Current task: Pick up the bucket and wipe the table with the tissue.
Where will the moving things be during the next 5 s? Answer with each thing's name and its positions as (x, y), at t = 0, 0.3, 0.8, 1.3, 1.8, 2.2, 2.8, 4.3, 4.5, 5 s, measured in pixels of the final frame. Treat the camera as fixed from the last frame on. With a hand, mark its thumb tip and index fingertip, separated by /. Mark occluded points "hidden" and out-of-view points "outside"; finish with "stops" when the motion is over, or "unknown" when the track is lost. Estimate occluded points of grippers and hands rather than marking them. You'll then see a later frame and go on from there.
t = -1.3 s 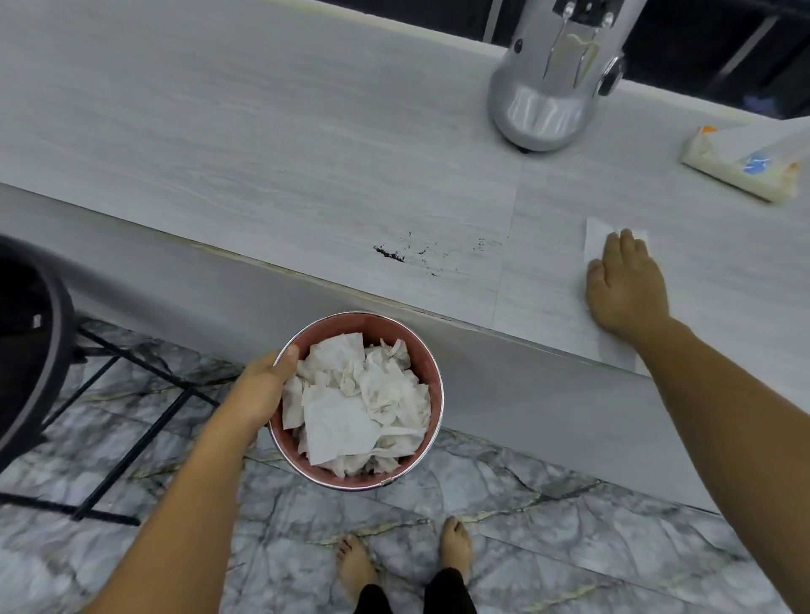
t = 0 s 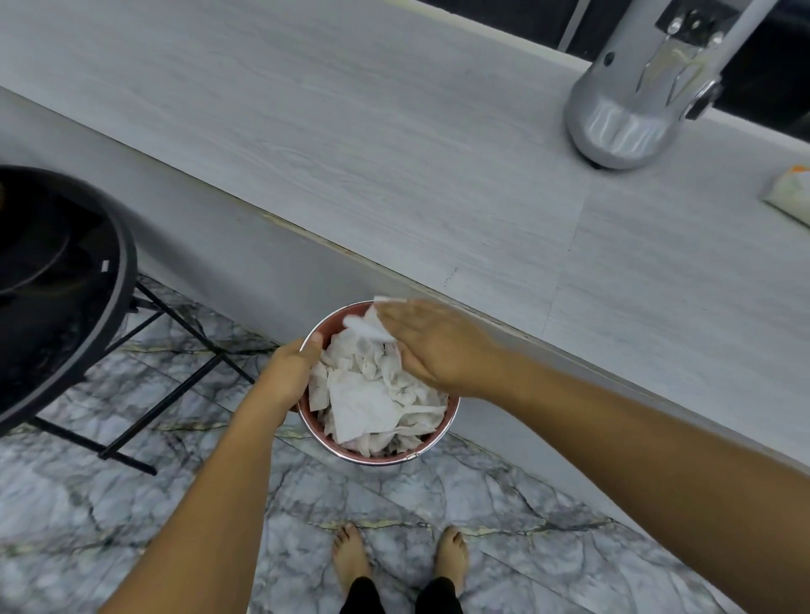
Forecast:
red bucket of crumpled tissues: (378, 382) (396, 391) (451, 417) (434, 411) (399, 395) (393, 391) (404, 396) (390, 441) (383, 437) (377, 439)
folded white tissue: (376, 322) (412, 308) (771, 260) (708, 296) (583, 246) (462, 235) (432, 268) (424, 391) (415, 403) (400, 424)
left hand: (318, 330)/(336, 349) (334, 337)/(350, 360) (392, 356)/(403, 379) (380, 355)/(394, 375) (343, 342)/(356, 359) (331, 338)/(348, 355) (340, 342)/(358, 361) (341, 392)/(348, 398) (329, 420)/(336, 408) (339, 426)/(353, 415)
right hand: (403, 346)/(388, 318) (442, 332)/(423, 302) (798, 291)/(789, 268) (697, 318)/(710, 293) (580, 271)/(589, 239) (466, 266)/(467, 230) (448, 302)/(434, 270) (454, 412)/(453, 407) (438, 430)/(437, 426) (411, 443)/(413, 443)

